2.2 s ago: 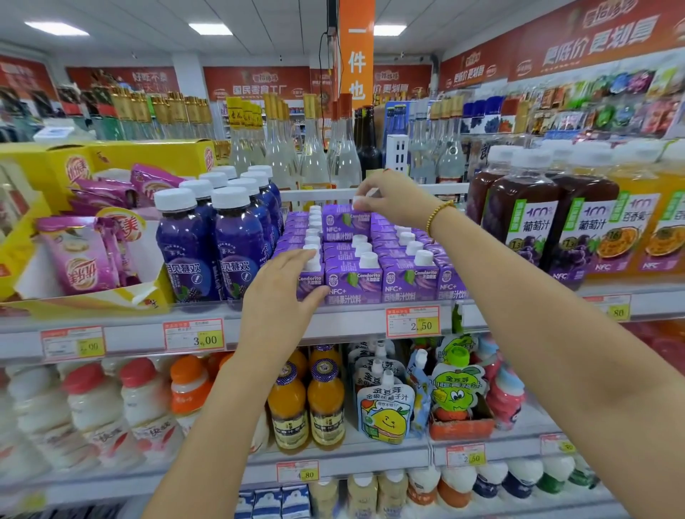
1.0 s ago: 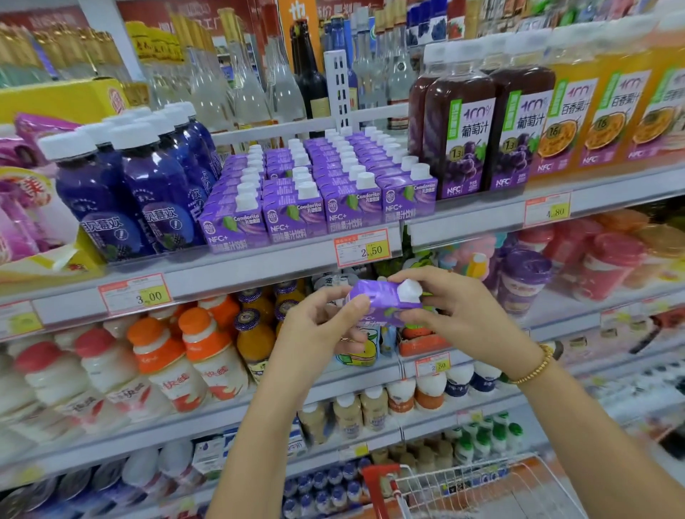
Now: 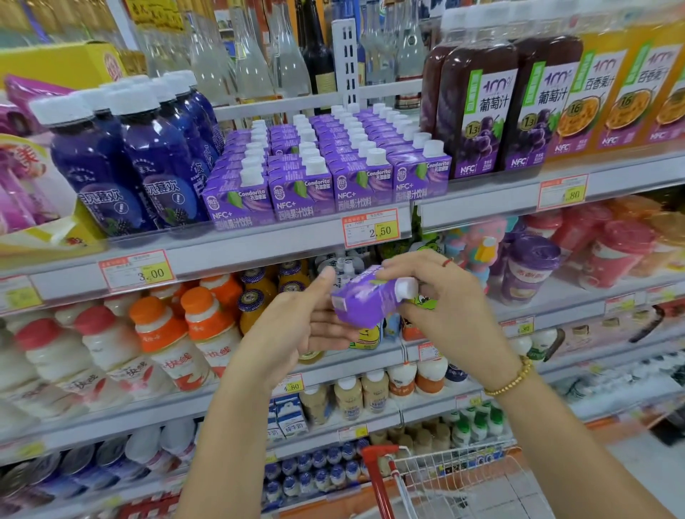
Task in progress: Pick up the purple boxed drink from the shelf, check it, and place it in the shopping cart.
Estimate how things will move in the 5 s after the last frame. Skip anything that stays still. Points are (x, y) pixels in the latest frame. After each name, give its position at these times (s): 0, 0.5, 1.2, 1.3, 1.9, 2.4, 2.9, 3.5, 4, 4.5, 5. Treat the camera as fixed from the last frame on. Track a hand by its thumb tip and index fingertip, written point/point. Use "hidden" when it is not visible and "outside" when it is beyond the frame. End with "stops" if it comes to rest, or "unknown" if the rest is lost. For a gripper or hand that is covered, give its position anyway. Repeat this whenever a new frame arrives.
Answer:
purple juice carton with white cap: (369, 296) (360, 269) (309, 94) (303, 93) (287, 136) hidden hidden hidden hidden hidden hidden
purple juice carton with white cap: hidden hidden hidden hidden hidden (295, 156) (293, 110) (395, 263) (447, 315) (450, 327) (496, 354)
left hand: (340, 270)/(362, 308) (362, 293)/(345, 256) (277, 171)/(253, 144) (282, 196)/(256, 156) (278, 201)/(252, 151) (276, 199)/(253, 148) (278, 190)/(255, 148) (398, 269)/(389, 269) (426, 317)/(414, 332) (425, 313)/(428, 341) (497, 353)/(490, 360)
right hand: (390, 303)/(377, 276) (390, 283)/(405, 258) (322, 111)/(321, 69) (308, 96)/(307, 63) (290, 136)/(287, 118) (298, 143)/(302, 143) (306, 86)/(309, 89) (419, 270)/(405, 246) (462, 327)/(454, 304) (462, 334)/(462, 313) (503, 357)/(512, 330)

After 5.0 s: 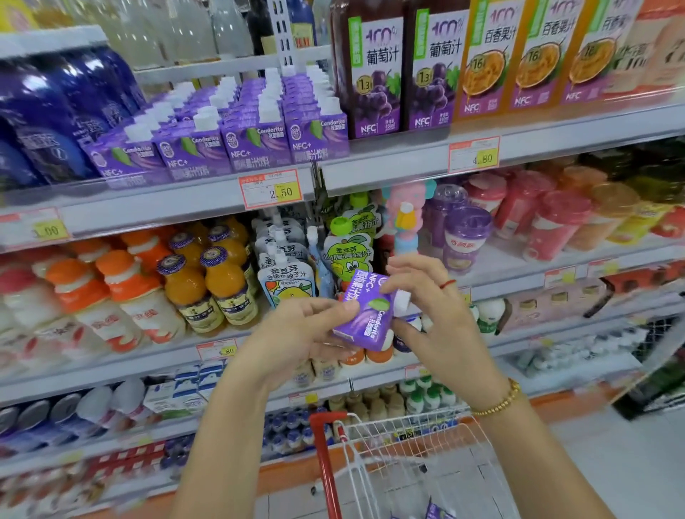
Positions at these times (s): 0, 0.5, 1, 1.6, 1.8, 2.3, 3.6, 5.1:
purple juice carton with white cap: (369, 309) (346, 288) (229, 104) (190, 96) (187, 102) hidden hidden hidden
purple juice carton with white cap: hidden hidden hidden hidden hidden (195, 122) (313, 269) (337, 310)
left hand: (361, 307)/(369, 317) (337, 293)/(347, 285) (156, 136)/(164, 137) (182, 159)/(147, 113) (183, 158)/(145, 113) (183, 158)/(142, 111) (312, 262)/(322, 265) (328, 336)/(325, 307)
right hand: (382, 314)/(381, 286) (375, 296)/(358, 269) (253, 125)/(258, 77) (193, 85)/(184, 62) (189, 90)/(174, 63) (189, 102)/(200, 104) (338, 261)/(325, 243) (369, 316)/(366, 281)

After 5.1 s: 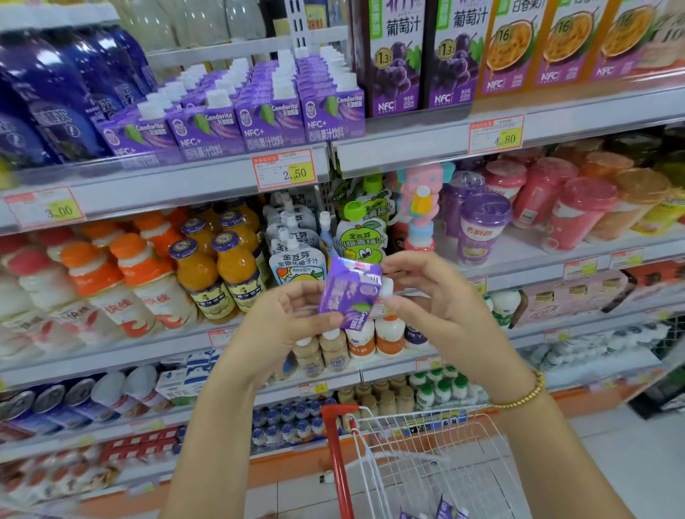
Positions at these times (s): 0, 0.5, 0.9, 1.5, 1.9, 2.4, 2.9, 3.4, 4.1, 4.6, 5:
purple juice carton with white cap: (352, 293) (320, 252) (224, 105) (193, 73) (200, 101) hidden hidden hidden hidden hidden hidden
purple juice carton with white cap: (209, 132) (209, 132) (209, 132) (209, 132) (209, 132) (196, 121) (278, 207) (360, 255) (360, 291) (350, 289) (330, 262)
left hand: (343, 320)/(340, 291) (305, 270)/(304, 244) (152, 104)/(182, 134) (174, 142)/(141, 93) (156, 137)/(136, 92) (163, 137)/(124, 92) (280, 214)/(285, 212) (331, 274)/(333, 274) (329, 276)/(336, 291) (336, 299)/(334, 279) (320, 278)/(306, 251)
right hand: (386, 299)/(383, 263) (344, 282)/(337, 237) (248, 115)/(245, 70) (183, 62)/(189, 42) (190, 69)/(209, 94) (206, 125)/(214, 90) (301, 212)/(293, 188) (387, 269)/(389, 233) (364, 309)/(369, 283) (373, 299)/(373, 254) (347, 287)/(336, 236)

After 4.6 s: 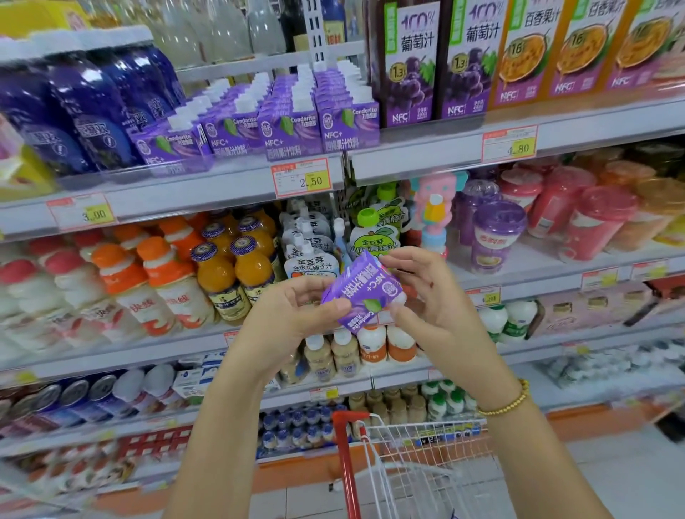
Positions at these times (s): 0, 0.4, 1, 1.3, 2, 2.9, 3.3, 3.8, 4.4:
purple juice carton with white cap: (362, 292) (341, 264) (222, 63) (209, 97) (231, 140) stops
purple juice carton with white cap: (291, 133) (291, 133) (291, 133) (291, 133) (291, 131) (322, 222) (364, 259) (358, 302) (357, 297)
left hand: (348, 301)/(347, 283) (333, 280)/(320, 255) (191, 142)/(175, 119) (193, 163)/(172, 123) (237, 171)/(210, 116) (339, 229)/(324, 217) (332, 267)/(343, 260) (331, 276)/(336, 306) (351, 322)/(343, 295)
right hand: (385, 303)/(385, 259) (359, 289)/(349, 240) (243, 85)/(248, 45) (218, 99)/(217, 70) (297, 132)/(302, 98) (340, 225)/(334, 198) (378, 277)/(387, 241) (363, 310)/(356, 306) (388, 293)/(377, 260)

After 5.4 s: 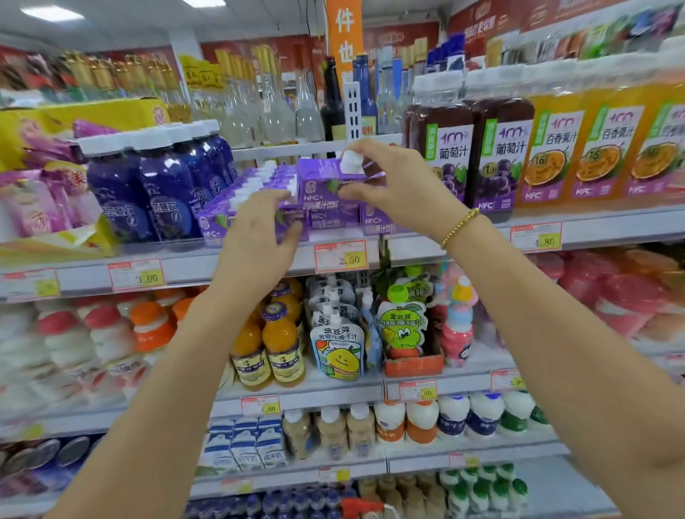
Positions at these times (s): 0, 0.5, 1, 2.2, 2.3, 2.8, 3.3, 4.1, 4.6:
purple juice carton with white cap: (331, 184) (334, 215) stops
purple juice carton with white cap: hidden hidden (335, 192) (411, 363) (413, 372) (395, 391) (403, 395) (382, 318) (343, 149)
left hand: (296, 220)/(286, 189) (293, 240)/(284, 203) (294, 238)/(287, 205) (388, 369)/(401, 361) (385, 380)/(401, 379) (365, 378)/(373, 394) (385, 408)/(391, 404) (353, 285)/(368, 328) (314, 220)/(291, 183)
right hand: (335, 191)/(343, 156) (340, 213)/(332, 192) (341, 182)/(346, 182) (426, 375)/(413, 339) (424, 380)/(415, 348) (402, 393)/(392, 386) (425, 398)/(415, 363) (400, 309)/(392, 280) (344, 154)/(356, 127)

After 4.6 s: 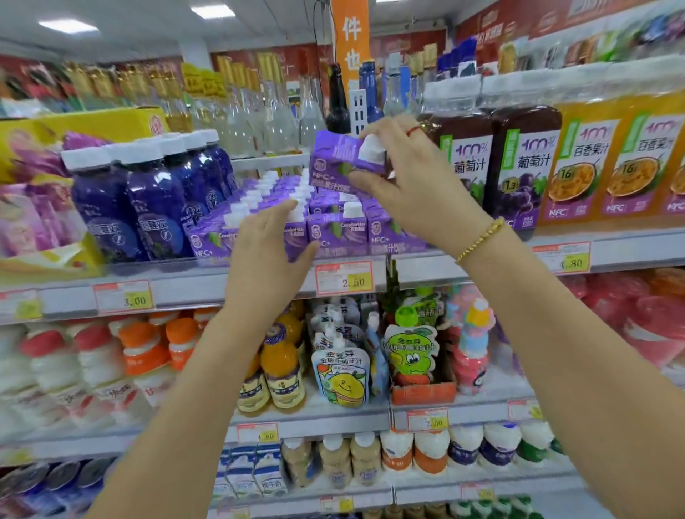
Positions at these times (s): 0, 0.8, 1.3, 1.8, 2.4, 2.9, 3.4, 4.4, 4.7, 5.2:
purple juice carton with white cap: (347, 163) (332, 191) (334, 210) (334, 210) hidden hidden hidden hidden hidden hidden
purple juice carton with white cap: hidden hidden (335, 203) (332, 192) (370, 250) (429, 351) (390, 413) (379, 395) (382, 356) (374, 158)
left hand: (315, 238)/(290, 199) (322, 232)/(291, 205) (325, 234)/(290, 202) (324, 237)/(289, 204) (335, 251)/(344, 258) (412, 356)/(416, 364) (357, 383)/(372, 403) (371, 415)/(357, 372) (361, 346)/(365, 356) (342, 221)/(326, 182)
right hand: (348, 169)/(361, 138) (336, 189)/(330, 177) (342, 187)/(343, 187) (338, 178)/(341, 174) (406, 230)/(403, 223) (429, 368)/(428, 336) (398, 412)/(383, 415) (405, 420)/(406, 376) (394, 371)/(396, 332) (377, 164)/(387, 132)

